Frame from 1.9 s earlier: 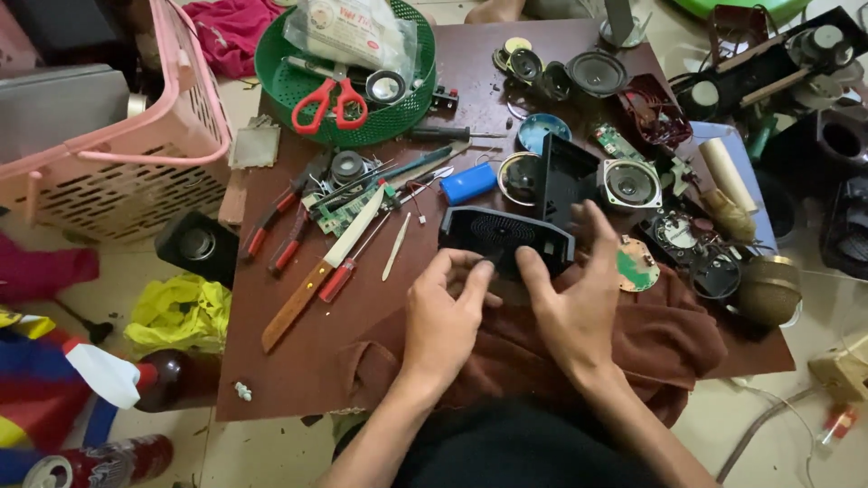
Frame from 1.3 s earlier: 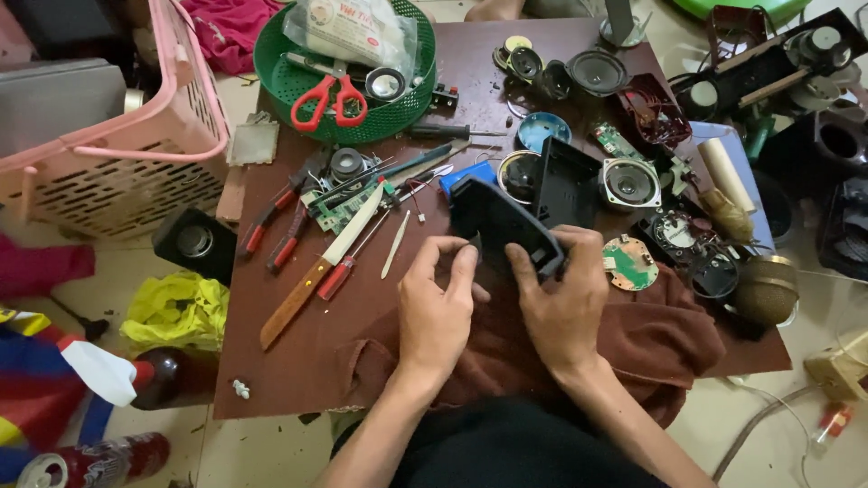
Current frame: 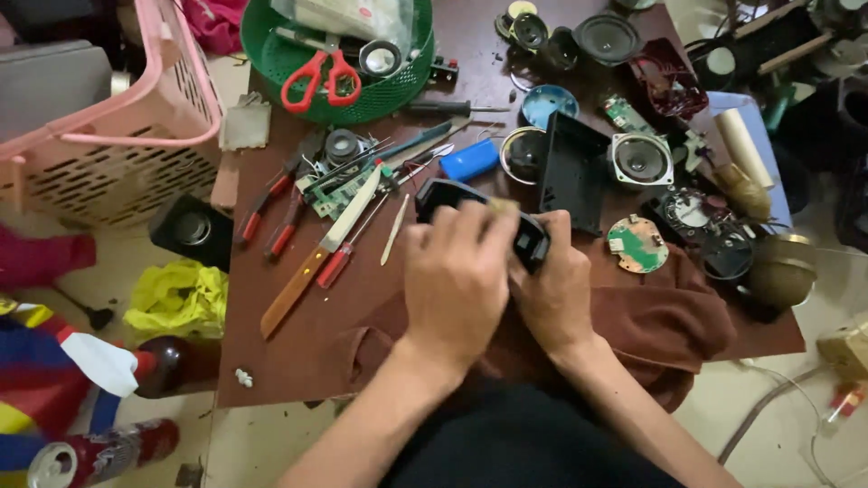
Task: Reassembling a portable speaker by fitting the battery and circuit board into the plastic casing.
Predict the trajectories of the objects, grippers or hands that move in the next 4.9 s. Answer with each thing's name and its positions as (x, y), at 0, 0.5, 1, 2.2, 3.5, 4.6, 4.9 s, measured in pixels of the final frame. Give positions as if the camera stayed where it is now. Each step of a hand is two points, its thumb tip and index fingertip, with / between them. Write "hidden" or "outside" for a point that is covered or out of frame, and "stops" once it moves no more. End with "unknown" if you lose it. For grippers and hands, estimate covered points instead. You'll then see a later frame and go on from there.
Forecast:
small yellowish sandpaper piece: (503, 207) (471, 188) hidden (469, 186) hidden (409, 193) (390, 196)
left hand: (492, 231)/(513, 212) (464, 213)/(485, 200) (445, 185)/(459, 187) (455, 204)/(464, 201) (478, 210)/(489, 194) (418, 200)/(426, 194) (385, 199)/(397, 187)
right hand: (502, 248)/(526, 225) (502, 242)/(526, 226) (501, 241)/(527, 227) (497, 232)/(519, 214) (502, 234)/(522, 218) (503, 227)/(528, 219) (503, 227)/(528, 218)

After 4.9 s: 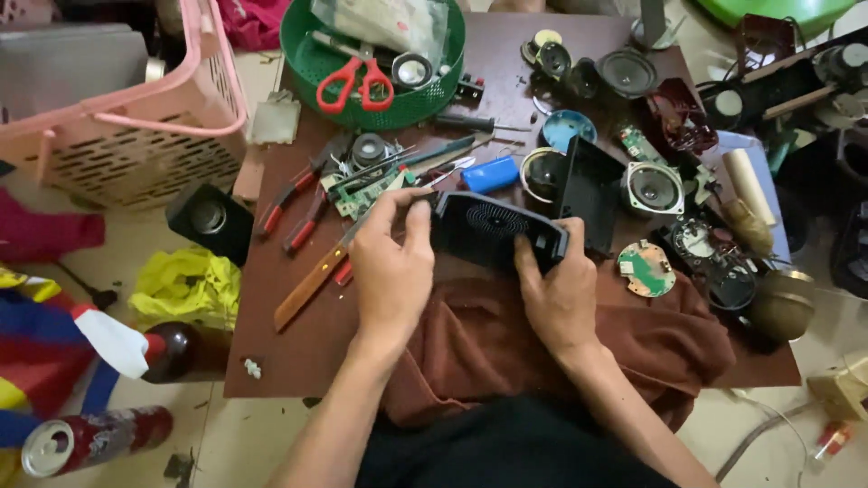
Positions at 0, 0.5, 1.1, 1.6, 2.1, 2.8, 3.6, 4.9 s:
small yellowish sandpaper piece: (422, 202) (419, 193) (435, 194) (443, 205) (450, 210) (445, 221) (447, 223) (449, 200)
left hand: (417, 204)/(429, 194) (429, 199)/(416, 168) (445, 205)/(443, 192) (453, 201)/(460, 185) (461, 209)/(463, 193) (454, 229)/(460, 207) (456, 209)/(454, 203) (461, 192)/(456, 198)

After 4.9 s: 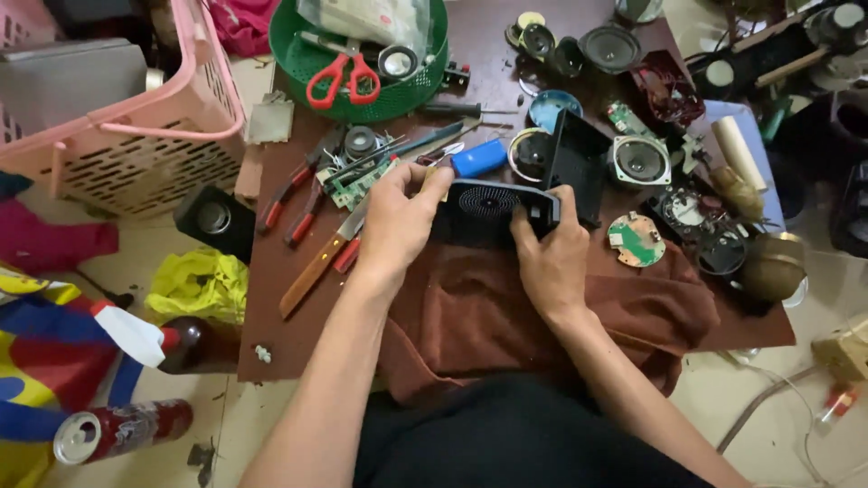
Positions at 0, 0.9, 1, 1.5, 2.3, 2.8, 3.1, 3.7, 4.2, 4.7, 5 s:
small yellowish sandpaper piece: (438, 182) (439, 181) (434, 191) (433, 197) hidden hidden (427, 174) (431, 206) (435, 195) (431, 166) (429, 165)
left hand: (448, 172)/(446, 179) (442, 179)/(443, 186) (446, 182)/(445, 185) (449, 188)/(448, 181) (450, 182)/(450, 180) (445, 186)/(447, 187) (445, 175)/(448, 188) (444, 192)/(449, 176) (446, 175)/(448, 179) (451, 162)/(431, 161) (453, 149)/(423, 148)

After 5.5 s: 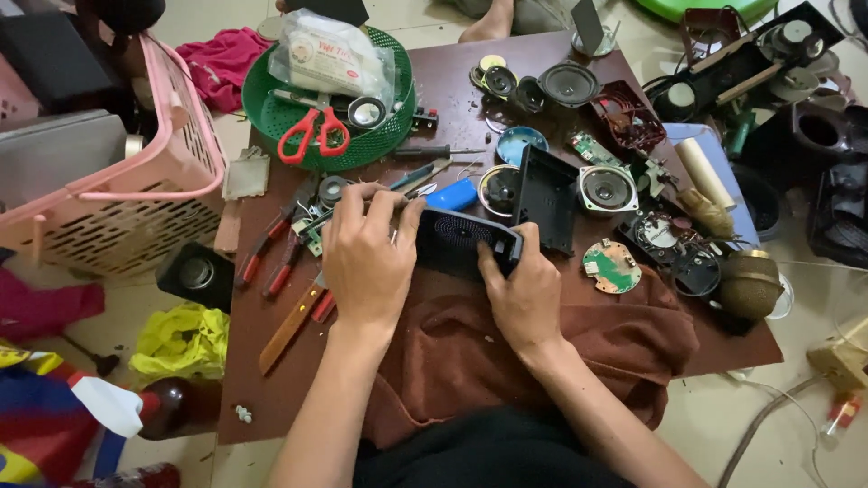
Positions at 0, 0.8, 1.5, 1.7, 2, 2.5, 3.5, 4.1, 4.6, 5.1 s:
black speaker casing with round grille: (462, 244) (467, 244) (477, 247) (464, 230) (478, 244) (490, 243) (459, 234) (450, 235) (461, 243) (437, 257)
small yellowish sandpaper piece: (401, 208) (414, 199) (460, 209) (461, 208) (463, 206) (467, 203) hidden (512, 237) (487, 296) (403, 247)
left hand: (422, 198)/(401, 209) (422, 213)/(422, 207) (454, 221)/(460, 215) (484, 253)/(487, 249) (449, 212)/(456, 207) (465, 227)/(476, 218) (491, 258)/(498, 250) (510, 254)/(520, 248) (480, 302)/(489, 296) (403, 261)/(409, 253)
right hand: (483, 248)/(508, 242) (484, 247)/(508, 242) (484, 250)/(508, 244) (486, 256)/(507, 244) (482, 248)/(507, 240) (482, 251)/(506, 240) (495, 258)/(507, 240) (502, 256)/(507, 242) (481, 251)/(509, 241) (441, 328)/(447, 254)

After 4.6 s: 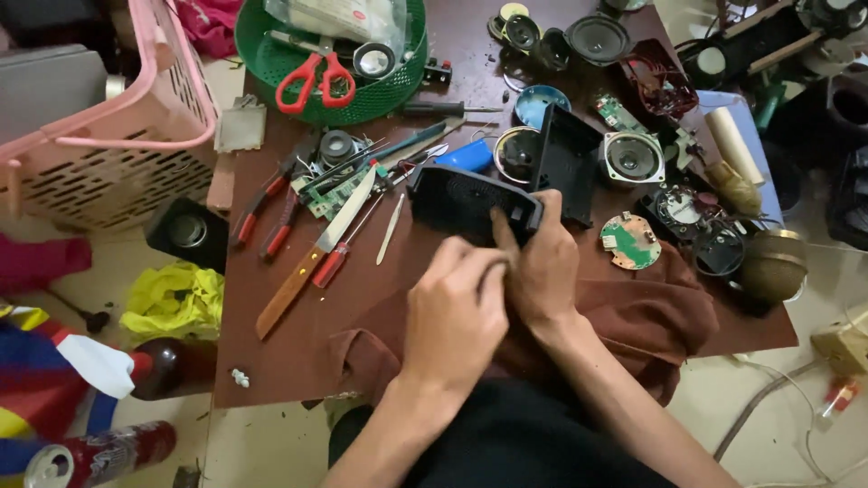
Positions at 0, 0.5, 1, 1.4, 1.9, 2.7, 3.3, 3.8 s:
black speaker casing with round grille: (473, 205) (450, 218) (456, 215) (461, 217) (465, 214) (468, 215) (477, 221) (481, 221)
small yellowish sandpaper piece: (505, 262) (415, 205) (466, 233) hidden hidden hidden hidden hidden
left hand: (498, 268)/(506, 262) (414, 220)/(421, 212) (461, 258)/(472, 246) (441, 236)/(450, 225) (442, 234)/(455, 221) (448, 211)/(457, 204) (461, 181)/(460, 173) (470, 180)/(466, 168)
right hand: (495, 214)/(525, 205) (450, 294)/(462, 215) (469, 269)/(487, 192) (465, 266)/(486, 193) (467, 267)/(488, 191) (458, 264)/(488, 193) (460, 265)/(500, 179) (459, 263)/(504, 181)

